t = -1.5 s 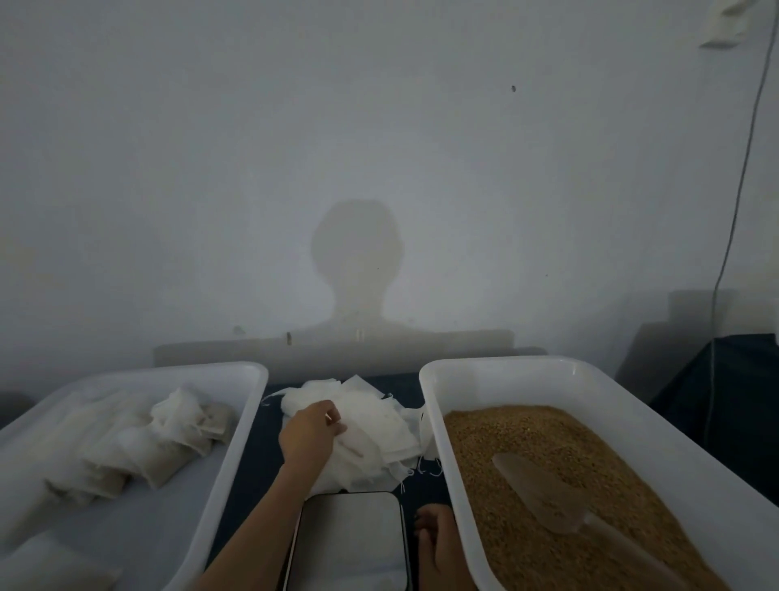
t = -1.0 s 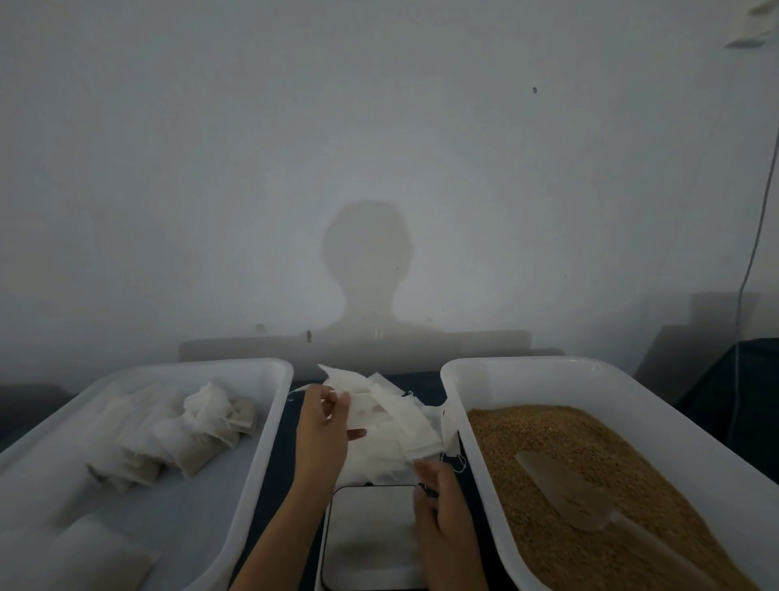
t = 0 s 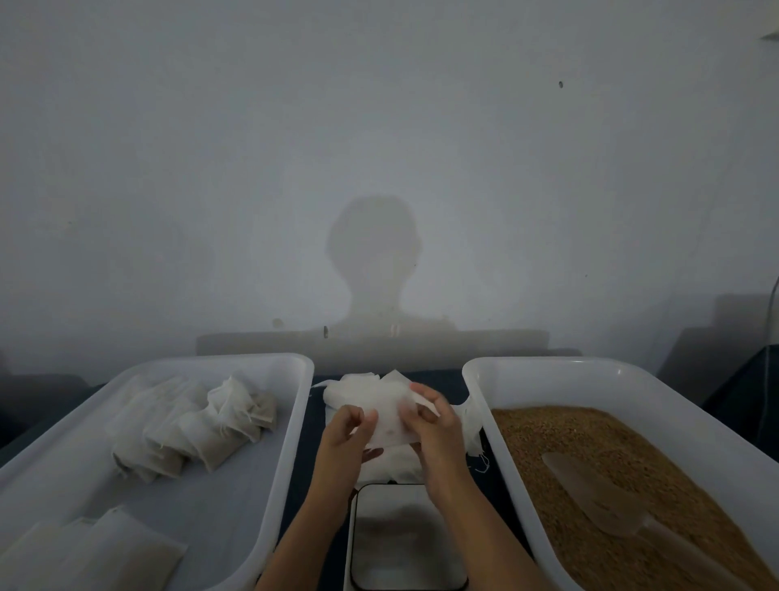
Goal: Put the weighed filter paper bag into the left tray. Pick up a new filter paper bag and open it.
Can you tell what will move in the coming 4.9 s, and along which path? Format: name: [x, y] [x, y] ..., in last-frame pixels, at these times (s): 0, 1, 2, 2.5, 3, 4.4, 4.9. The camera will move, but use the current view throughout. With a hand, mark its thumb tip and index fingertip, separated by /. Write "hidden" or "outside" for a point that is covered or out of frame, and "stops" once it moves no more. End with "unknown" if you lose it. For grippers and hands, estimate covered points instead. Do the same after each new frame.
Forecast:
white filter paper bag: [387, 420] [590, 437] [617, 512] [625, 526] [598, 492] [577, 486] [584, 513]
clear plastic scoop: [615, 508] [615, 508] hidden hidden [626, 512] [679, 477] [695, 478]
left hand: [372, 411]/[379, 424] [609, 453]/[584, 444] [608, 470]/[615, 495] [606, 477]/[608, 503] [581, 453]/[588, 472] [576, 474]/[577, 459] [606, 488]/[596, 478]
right hand: [403, 403]/[406, 387] [587, 421]/[576, 407] [607, 469]/[615, 491] [617, 473]/[625, 501] [633, 529]/[650, 529] [719, 494]/[727, 485] [737, 489]/[747, 477]

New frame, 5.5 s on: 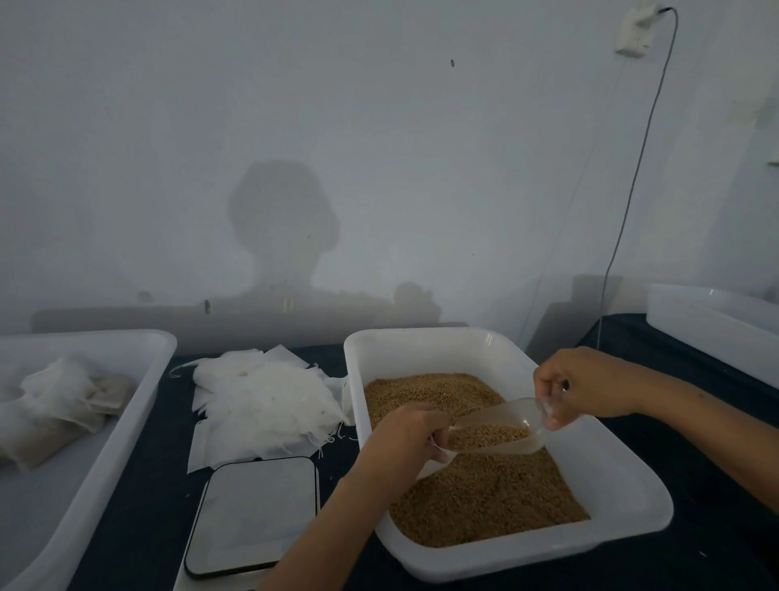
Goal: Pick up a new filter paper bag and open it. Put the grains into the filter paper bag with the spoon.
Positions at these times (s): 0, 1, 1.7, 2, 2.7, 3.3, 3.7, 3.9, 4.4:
white filter paper bag: [435, 463] [434, 465] [420, 413] [420, 441] [420, 474] [417, 417] [373, 397] [344, 412] [257, 455]
clear plastic scoop: [511, 426] [510, 425] [519, 401] [513, 400] [499, 421] [502, 399] [471, 439] [460, 452] [456, 456]
left hand: [449, 445]/[441, 438] [447, 443]/[441, 436] [403, 384]/[399, 393] [426, 412]/[419, 414] [439, 447]/[431, 447] [413, 387]/[410, 392] [365, 370]/[360, 376] [330, 384]/[322, 391] [231, 422]/[221, 428]
right hand: [545, 431]/[549, 418] [541, 427]/[546, 416] [540, 415]/[545, 412] [544, 414]/[547, 406] [529, 421]/[532, 410] [522, 418]/[526, 416] [489, 448]/[491, 450] [458, 431]/[466, 411] [260, 432]/[262, 424]

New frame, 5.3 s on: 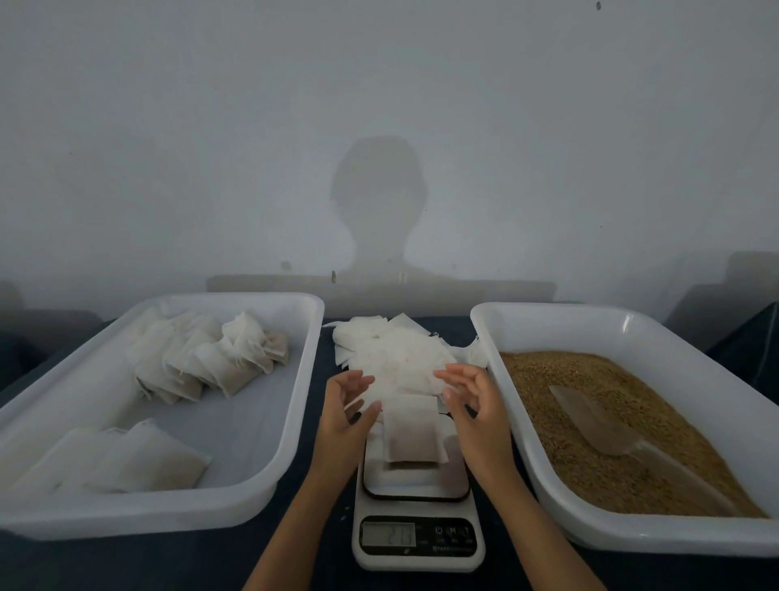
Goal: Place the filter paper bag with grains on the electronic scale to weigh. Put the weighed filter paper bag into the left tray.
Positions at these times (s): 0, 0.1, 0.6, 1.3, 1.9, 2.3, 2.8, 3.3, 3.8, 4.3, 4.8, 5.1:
white filter paper bag: [411, 429] [411, 429] [411, 429] [415, 407] [201, 425] [162, 468] [163, 460] stops
white filter paper bag: hidden hidden hidden hidden hidden hidden hidden hidden [422, 331] [450, 371] [469, 395] [468, 396]
left hand: [375, 405]/[365, 376] [368, 403]/[360, 377] [377, 406]/[372, 386] [419, 385]/[412, 374] [214, 392]/[208, 377] [149, 465]/[161, 457] [224, 388]/[217, 378] [305, 360]/[291, 363] [379, 341]/[367, 335] [412, 360]/[404, 363] [476, 393]/[464, 398] [467, 380]/[469, 399]
right hand: [444, 387]/[446, 370] [451, 386]/[451, 372] [446, 398]/[443, 384] [416, 378]/[414, 363] [239, 413]/[224, 392] [235, 421]/[218, 428] [396, 335]/[382, 339] [452, 367]/[450, 360] [416, 327]/[416, 327] [461, 363]/[456, 368] [462, 366]/[461, 400] [463, 371]/[461, 400]

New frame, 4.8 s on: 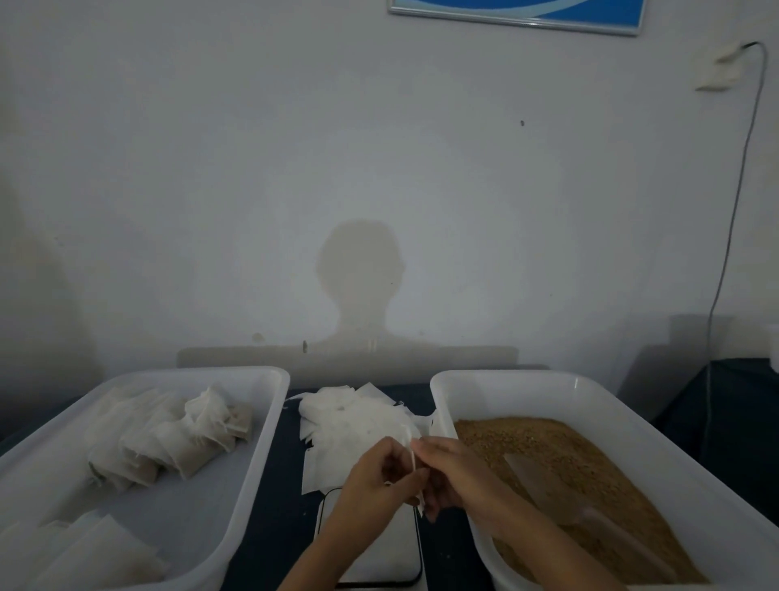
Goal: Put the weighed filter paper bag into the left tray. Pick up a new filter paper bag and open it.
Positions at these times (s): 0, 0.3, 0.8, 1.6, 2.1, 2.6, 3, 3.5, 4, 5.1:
white filter paper bag: [415, 469] [415, 470] [414, 477] [412, 471] [413, 477] [439, 436] [539, 458] [539, 468] [512, 457] [527, 501]
clear plastic scoop: [562, 502] [562, 502] [562, 502] [562, 502] [562, 502] [562, 502] [562, 502] [566, 504] [597, 486] [626, 470]
left hand: [421, 467]/[410, 473] [413, 454]/[417, 473] [418, 475]/[413, 479] [415, 473]/[408, 482] [411, 471]/[412, 483] [426, 426]/[429, 430] [526, 435]/[536, 447] [543, 461]/[544, 447] [518, 464]/[523, 440] [535, 477]/[538, 475]
right hand: [408, 440]/[408, 474] [410, 445]/[407, 474] [406, 461]/[413, 485] [410, 458]/[412, 485] [411, 459]/[410, 488] [453, 426]/[456, 445] [552, 438]/[554, 462] [577, 516]/[590, 516] [630, 491]/[629, 482] [673, 473]/[682, 473]

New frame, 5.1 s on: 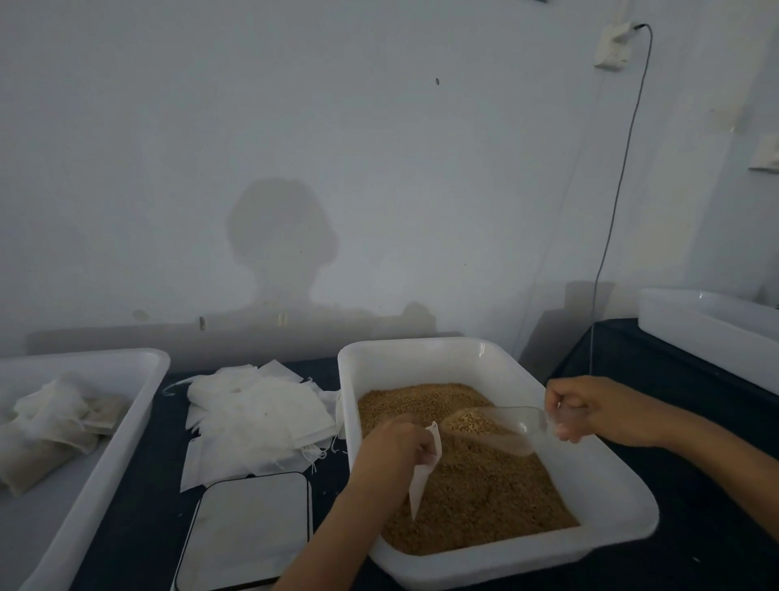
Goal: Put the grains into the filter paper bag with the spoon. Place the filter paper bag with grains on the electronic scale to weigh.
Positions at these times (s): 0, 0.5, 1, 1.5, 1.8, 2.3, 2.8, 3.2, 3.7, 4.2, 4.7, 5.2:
white filter paper bag: [424, 469] [423, 489] [423, 486] [425, 485] [425, 486] [424, 485] [408, 404] [320, 409] [244, 494] [252, 500] stops
clear plastic scoop: [511, 430] [502, 434] [501, 435] [503, 435] [504, 437] [507, 441] [496, 407] [448, 453] [431, 464] stops
left hand: [431, 444]/[435, 441] [437, 459]/[434, 451] [436, 459]/[433, 453] [435, 455]/[433, 446] [435, 454]/[432, 446] [428, 447]/[431, 447] [386, 381]/[388, 385] [296, 365]/[298, 377] [226, 455]/[223, 464] [229, 472]/[227, 446] [199, 473]/[192, 443] [209, 470]/[215, 448]
right hand: [550, 429]/[557, 428] [538, 432]/[542, 420] [537, 434]/[538, 419] [539, 433]/[540, 421] [538, 434]/[539, 423] [544, 440]/[546, 429] [512, 416]/[520, 423] [460, 451]/[467, 454] [356, 426]/[360, 406] [276, 487]/[283, 446] [296, 456]/[296, 417] [307, 458]/[301, 421]

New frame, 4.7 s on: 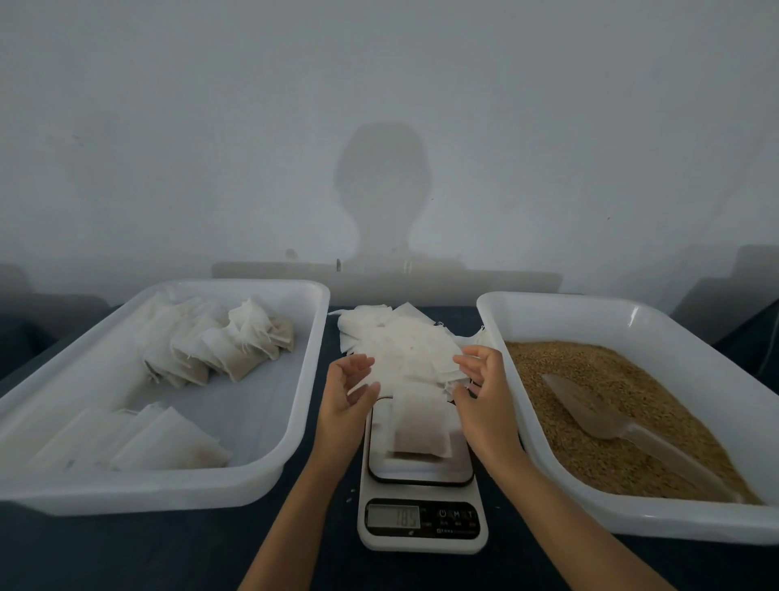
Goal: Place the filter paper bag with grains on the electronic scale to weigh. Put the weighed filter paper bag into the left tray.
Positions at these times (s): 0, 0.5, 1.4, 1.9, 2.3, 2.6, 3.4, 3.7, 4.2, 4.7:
white filter paper bag: [421, 422] [421, 422] [450, 375] [598, 382] [574, 427] [573, 429] [572, 432] [573, 403] [526, 341] [432, 383]
clear plastic scoop: [600, 416] [600, 416] [600, 416] [625, 425] [656, 393] [673, 383] [656, 382] [663, 388] [603, 411] hidden
left hand: [376, 387]/[369, 361] [381, 386]/[386, 369] [460, 351]/[457, 354] [601, 363]/[602, 365] [569, 396]/[568, 397] [571, 400]/[569, 397] [572, 401]/[571, 401] [568, 373]/[566, 377] [508, 311]/[512, 315] [424, 349]/[424, 355]
right hand: [457, 386]/[459, 351] [469, 389]/[464, 356] [486, 353]/[481, 332] [623, 426]/[641, 438] [703, 408]/[717, 394] [727, 384]/[737, 372] [713, 365]/[714, 360] [719, 419]/[717, 403] [628, 430]/[639, 409] [520, 353]/[515, 345]

